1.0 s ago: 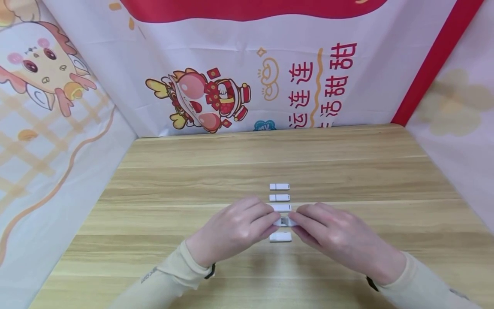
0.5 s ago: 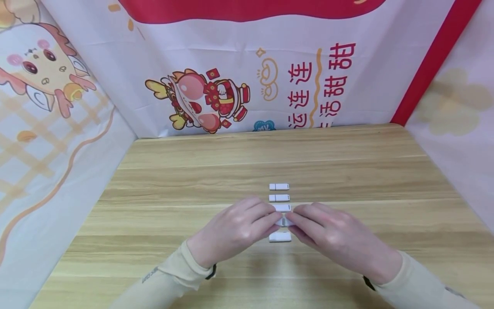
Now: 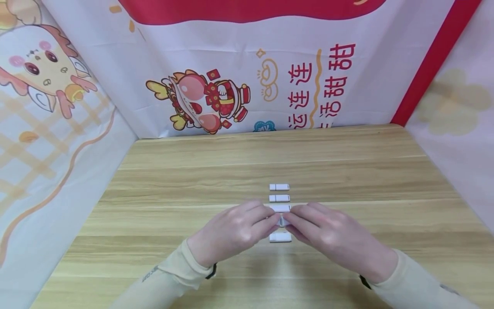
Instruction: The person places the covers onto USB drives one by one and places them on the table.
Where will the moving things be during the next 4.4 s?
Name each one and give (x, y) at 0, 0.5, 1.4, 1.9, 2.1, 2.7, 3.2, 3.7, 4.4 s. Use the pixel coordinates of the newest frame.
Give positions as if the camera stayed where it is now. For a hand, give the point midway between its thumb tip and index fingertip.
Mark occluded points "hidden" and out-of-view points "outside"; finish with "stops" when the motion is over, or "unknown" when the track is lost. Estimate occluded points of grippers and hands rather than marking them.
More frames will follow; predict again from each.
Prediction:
white USB drive: (287, 221) (287, 222) (288, 172) (286, 163) (285, 163) (281, 172) (279, 176) stops
white USB cap: (279, 221) (281, 222) (279, 173) (277, 163) (276, 163) (275, 172) stops
left hand: (275, 219) (277, 217) (277, 175) (275, 167) (274, 166) (271, 173) stops
right hand: (282, 223) (283, 222) (282, 178) (279, 167) (278, 167) (276, 174) stops

